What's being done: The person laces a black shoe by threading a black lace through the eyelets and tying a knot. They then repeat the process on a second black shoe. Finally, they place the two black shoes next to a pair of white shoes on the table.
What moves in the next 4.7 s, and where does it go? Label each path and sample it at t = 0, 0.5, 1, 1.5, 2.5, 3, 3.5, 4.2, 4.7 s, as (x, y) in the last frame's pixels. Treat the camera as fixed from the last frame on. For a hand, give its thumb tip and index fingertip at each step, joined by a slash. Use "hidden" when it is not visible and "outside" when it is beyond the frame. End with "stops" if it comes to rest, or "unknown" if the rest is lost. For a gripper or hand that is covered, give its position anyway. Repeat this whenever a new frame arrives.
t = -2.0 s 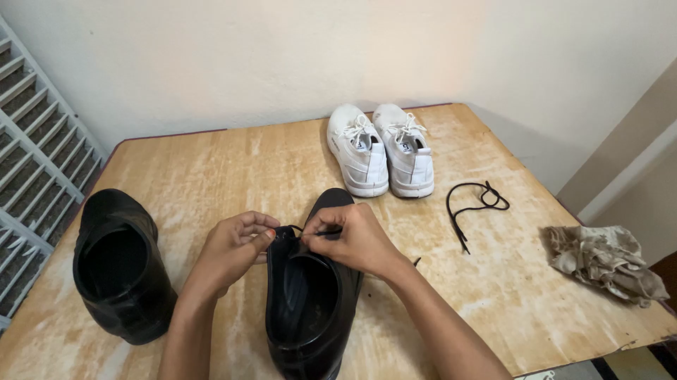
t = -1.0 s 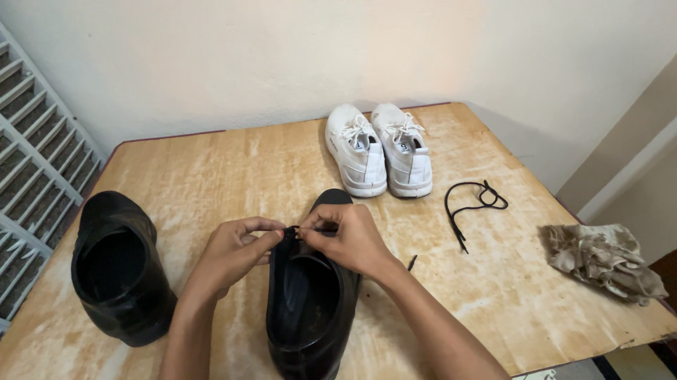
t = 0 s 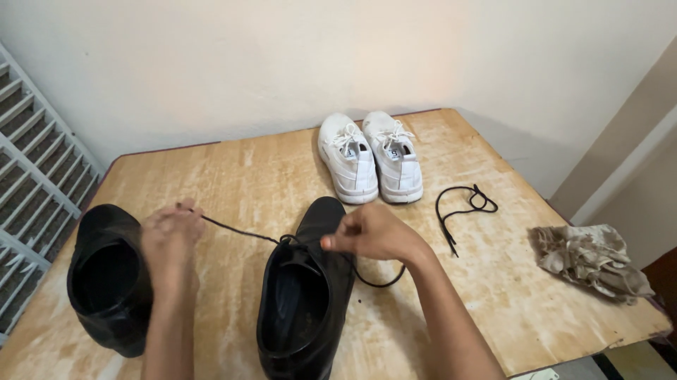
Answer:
black leather shoe: (305, 296) (309, 293) (310, 293) (313, 293) (317, 297) (324, 299) stops
black shoelace: (290, 241) (300, 243) (296, 246) (297, 247) (303, 263) (297, 258) (291, 256) (303, 257) (302, 259)
left hand: (185, 211)/(173, 205) (276, 255)/(283, 251) (246, 248)/(250, 246) (250, 240)/(254, 237) (285, 274)/(289, 263) (272, 243)/(284, 227) (235, 229)/(248, 213) (248, 225)/(275, 195) (288, 237)/(290, 216)
right hand: (327, 246)/(349, 249) (346, 262)/(349, 254) (362, 268)/(359, 263) (355, 245)/(360, 242) (332, 293)/(318, 263) (289, 249)/(279, 230) (299, 260)/(295, 256) (299, 233)/(292, 218) (293, 237)/(286, 223)

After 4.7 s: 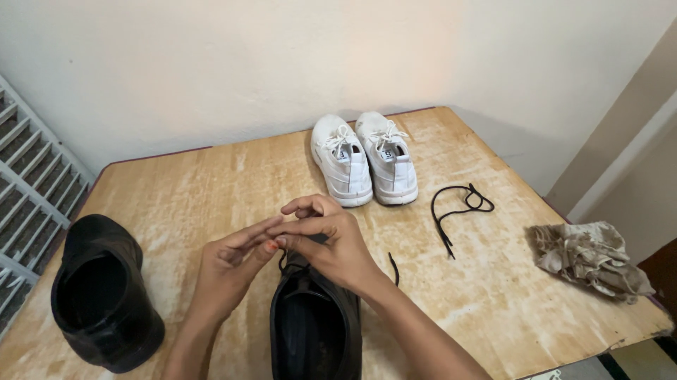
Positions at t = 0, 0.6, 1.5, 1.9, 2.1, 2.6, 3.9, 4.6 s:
black shoelace: (290, 265) (304, 265) (314, 269) (318, 269) (320, 265) (320, 267) (329, 261) (335, 253)
left hand: (275, 243)/(277, 220) (294, 263)/(299, 255) (310, 278)/(311, 266) (316, 277)/(308, 261) (318, 277)/(311, 262) (317, 276)/(307, 261) (327, 269)/(322, 251) (322, 269)/(321, 238)
right hand: (279, 242)/(271, 229) (329, 270)/(305, 266) (338, 278)/(314, 266) (338, 276)/(318, 262) (334, 271)/(328, 261) (336, 275)/(315, 261) (339, 270)/(328, 251) (349, 228)/(347, 228)

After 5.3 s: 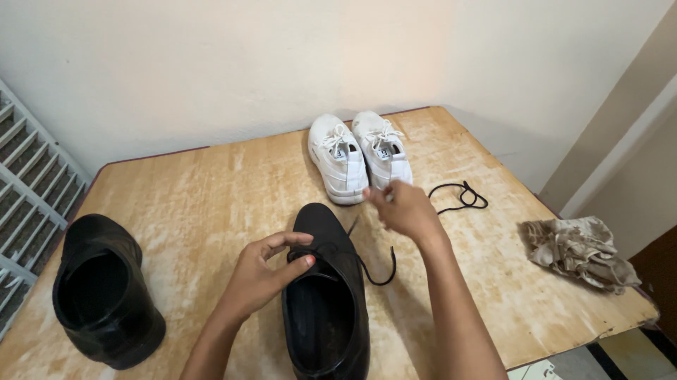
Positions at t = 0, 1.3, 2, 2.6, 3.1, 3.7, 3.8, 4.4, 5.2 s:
black shoelace: (341, 247) (293, 259) (289, 259) (306, 256) (296, 258) (310, 253) stops
left hand: (309, 261)/(309, 241) (278, 263)/(282, 245) (276, 263)/(277, 247) (272, 265)/(273, 250) (214, 241)/(206, 233) (284, 275)/(285, 266) (283, 274)/(285, 266) (271, 277)/(275, 278) (269, 283)/(269, 272)
right hand: (366, 192)/(384, 206) (303, 263)/(301, 253) (296, 266)/(296, 257) (308, 220)/(310, 218) (333, 236)/(340, 240) (344, 247)/(305, 239) (342, 247)/(310, 243) (361, 224)/(354, 223) (361, 231)/(355, 223)

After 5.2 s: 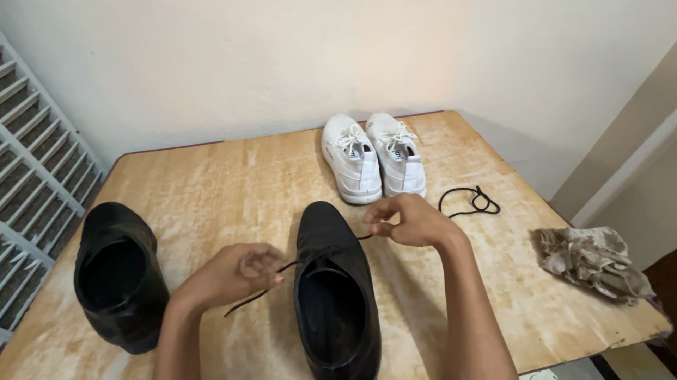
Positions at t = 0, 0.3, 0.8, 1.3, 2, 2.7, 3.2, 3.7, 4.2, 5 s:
black shoelace: (323, 253) (323, 257) (322, 248) (325, 266) (318, 270) (324, 260) (319, 243) (327, 259) (319, 259) (312, 260)
left hand: (282, 278)/(282, 267) (296, 274)/(300, 266) (295, 253)/(298, 250) (264, 285)/(290, 270) (278, 270)/(278, 266) (320, 260)/(330, 252) (308, 246)/(318, 236) (329, 266)/(335, 265) (314, 256)/(321, 262) (306, 251)/(311, 244)
right hand: (375, 231)/(369, 224) (348, 261)/(340, 246) (355, 242)/(344, 236) (374, 261)/(366, 260) (352, 253)/(345, 248) (328, 248)/(311, 242) (330, 235)/(328, 225) (326, 245)/(318, 236) (342, 264)/(304, 239) (325, 271)/(321, 257)

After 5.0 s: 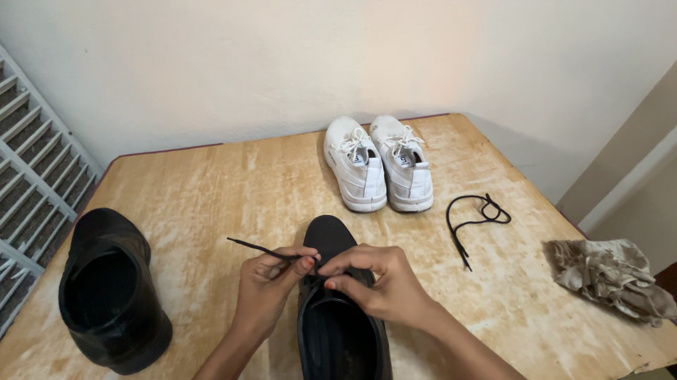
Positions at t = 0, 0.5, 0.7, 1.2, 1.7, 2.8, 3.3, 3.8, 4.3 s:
black shoelace: (316, 271) (326, 277) (322, 278) (329, 275) (336, 280) (335, 290) (332, 287) (333, 281) (329, 275)
left hand: (309, 261)/(314, 254) (319, 279)/(322, 271) (313, 275)/(316, 267) (313, 271)/(319, 265) (282, 243)/(295, 280) (309, 305)/(315, 295) (292, 297)/(299, 299) (300, 270)/(305, 287) (308, 276)/(318, 272)
right hand: (330, 284)/(326, 270) (338, 272)/(334, 261) (335, 284)/(341, 269) (385, 219)/(369, 235) (373, 212)/(384, 243) (361, 292)/(359, 286) (369, 287)/(375, 287) (376, 258)/(379, 271) (343, 264)/(338, 266)

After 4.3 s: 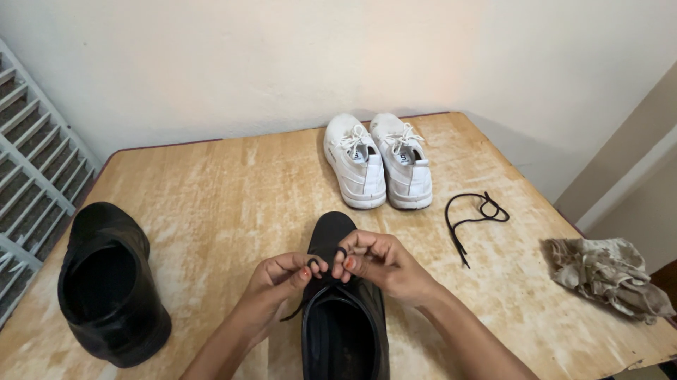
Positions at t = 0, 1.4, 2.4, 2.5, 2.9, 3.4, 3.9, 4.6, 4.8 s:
left hand: (309, 271)/(318, 268) (318, 282)/(321, 265) (317, 271)/(321, 261) (319, 273)/(324, 260) (318, 274)/(322, 267) (321, 276)/(322, 267) (322, 273)/(323, 263) stops
right hand: (345, 260)/(339, 262) (325, 283)/(328, 265) (334, 282)/(327, 272) (335, 281)/(327, 271) (334, 285)/(328, 273) (334, 279)/(331, 258) (339, 275)/(335, 263) (341, 264)/(342, 249) (340, 266)/(330, 255)

